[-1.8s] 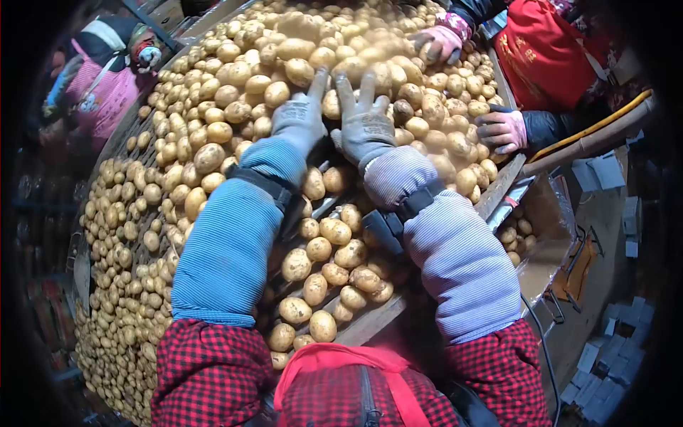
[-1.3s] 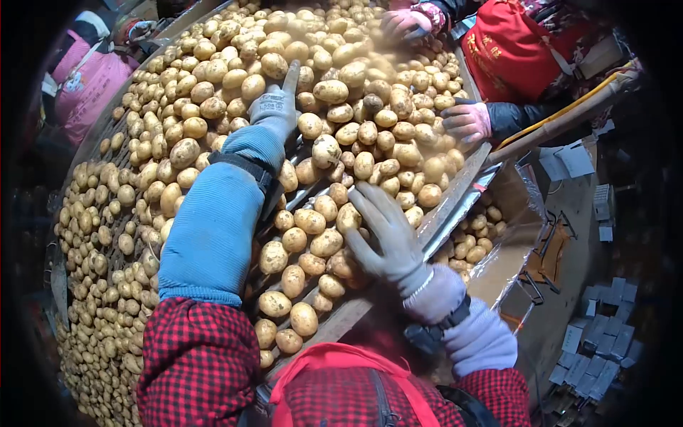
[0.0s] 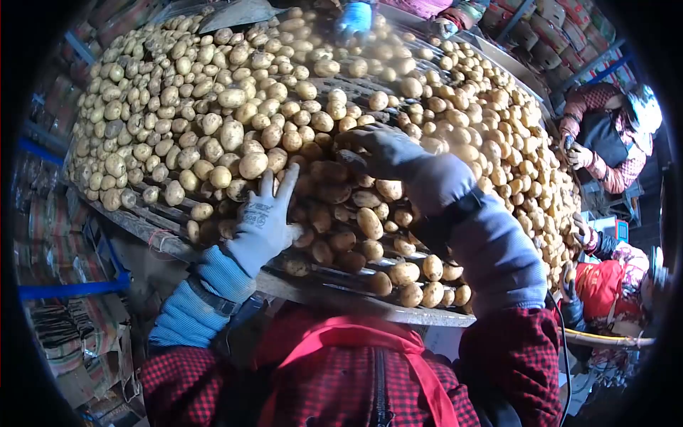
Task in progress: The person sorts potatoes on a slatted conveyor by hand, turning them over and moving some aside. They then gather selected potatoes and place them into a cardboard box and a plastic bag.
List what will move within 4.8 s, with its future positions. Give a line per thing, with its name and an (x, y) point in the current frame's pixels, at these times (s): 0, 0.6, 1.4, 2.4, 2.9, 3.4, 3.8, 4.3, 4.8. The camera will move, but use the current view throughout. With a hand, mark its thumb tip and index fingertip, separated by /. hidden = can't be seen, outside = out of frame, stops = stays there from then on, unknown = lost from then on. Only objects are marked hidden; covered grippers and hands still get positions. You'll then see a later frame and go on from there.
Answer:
bunch of yellow potatoes: (329, 192) (386, 211) (512, 217) hidden hidden hidden hidden hidden hidden
bunch of yellow potatoes: hidden hidden hidden (235, 144) (235, 150) (345, 180) (448, 214) (512, 236) (464, 231)
left hand: (293, 232)/(292, 165) (381, 223)/(356, 175) (513, 203)/(512, 205) (195, 158)/(171, 135) (199, 149)/(196, 118) (319, 177)/(304, 145) (442, 198)/(422, 160) (517, 223)/(512, 181) (405, 224)/(414, 159)
right hand: (346, 160)/(343, 142) (360, 168)/(361, 160) (507, 172)/(502, 167) (284, 100)/(277, 80) (222, 106)/(231, 102) (315, 134)/(318, 133) (426, 160)/(428, 156) (517, 174)/(515, 167) (531, 207)/(539, 191)

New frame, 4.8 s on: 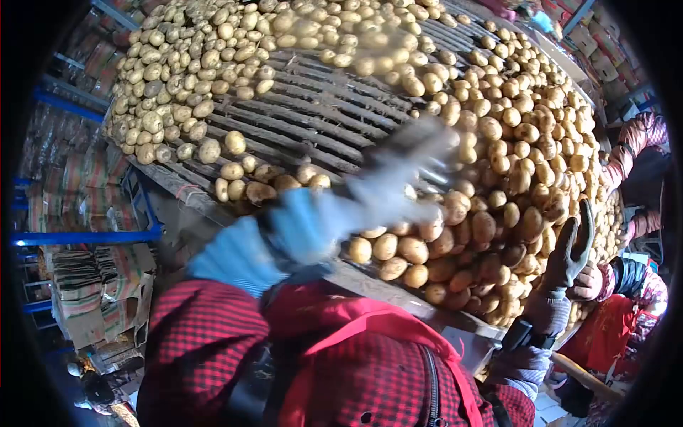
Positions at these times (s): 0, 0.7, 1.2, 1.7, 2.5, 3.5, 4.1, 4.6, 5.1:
bunch of yellow potatoes: (390, 246) (351, 215) (439, 204) (504, 183) (545, 174) (524, 167) stops
left hand: (433, 209)/(451, 137) (293, 220)/(296, 154) (409, 209)/(429, 152) (474, 188)/(512, 148) (550, 160)/(563, 126) (290, 230)/(298, 172) (410, 237)/(420, 190) (294, 191)/(297, 150) (204, 170)/(198, 139)
right hand: (573, 219)/(584, 203) (379, 266)/(400, 231) (407, 265)/(427, 236) (477, 237)/(507, 200) (545, 189)/(569, 182) (542, 189)/(568, 184) (545, 194)/(570, 185) (541, 196)/(568, 184) (406, 68)/(406, 53)

